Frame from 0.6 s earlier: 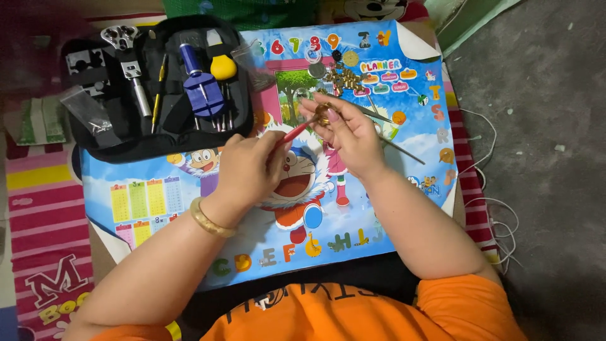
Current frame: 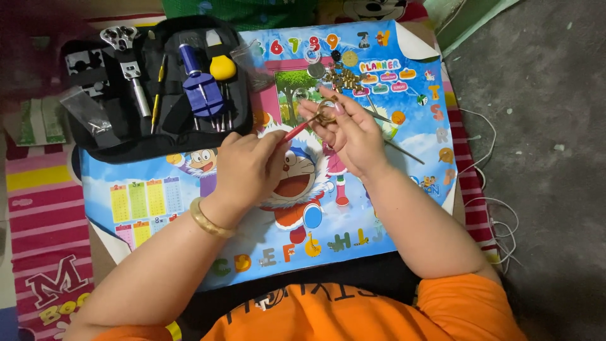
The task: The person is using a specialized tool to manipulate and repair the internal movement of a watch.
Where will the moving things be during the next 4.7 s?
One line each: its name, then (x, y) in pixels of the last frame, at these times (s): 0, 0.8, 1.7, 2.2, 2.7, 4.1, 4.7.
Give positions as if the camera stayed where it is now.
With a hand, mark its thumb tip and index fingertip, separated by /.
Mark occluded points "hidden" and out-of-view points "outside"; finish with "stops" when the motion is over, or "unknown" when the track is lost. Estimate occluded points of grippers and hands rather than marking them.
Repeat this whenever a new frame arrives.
gold watch case: (326, 114) (326, 114) (326, 113) (320, 117) (320, 126) (316, 115) (327, 108)
left hand: (285, 146)/(284, 136) (288, 148)/(288, 138) (288, 148)/(289, 138) (281, 143)/(284, 132) (281, 137)/(282, 127) (281, 136)/(283, 126) (280, 135)/(282, 122)
right hand: (338, 105)/(322, 87) (338, 108)/(324, 86) (337, 106)/(322, 89) (328, 110)/(319, 106) (331, 109)/(324, 112) (325, 119)/(319, 100) (328, 117)/(323, 90)

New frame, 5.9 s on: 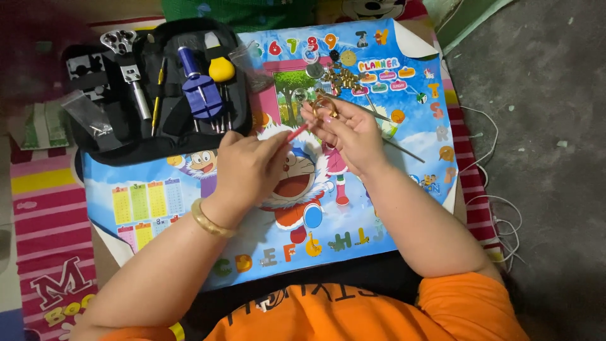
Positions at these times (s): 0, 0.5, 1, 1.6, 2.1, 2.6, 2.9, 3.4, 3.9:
red-handled tool: (294, 134) (294, 135) (281, 124) (285, 129) stops
gold watch case: (325, 109) (322, 115) (321, 121) (324, 110) (334, 110) (328, 105) (332, 103) (328, 108) (328, 109)
left hand: (283, 147)/(287, 136) (285, 148)/(287, 136) (276, 139)/(274, 128) (281, 143)/(280, 132) stops
right hand: (323, 116)/(318, 98) (321, 119)/(314, 104) (324, 125)/(326, 117) (322, 117)/(325, 112) (347, 98)/(330, 114) (336, 103)/(323, 102) (334, 105)/(330, 95) (336, 108)/(323, 100) (332, 107)/(322, 96)

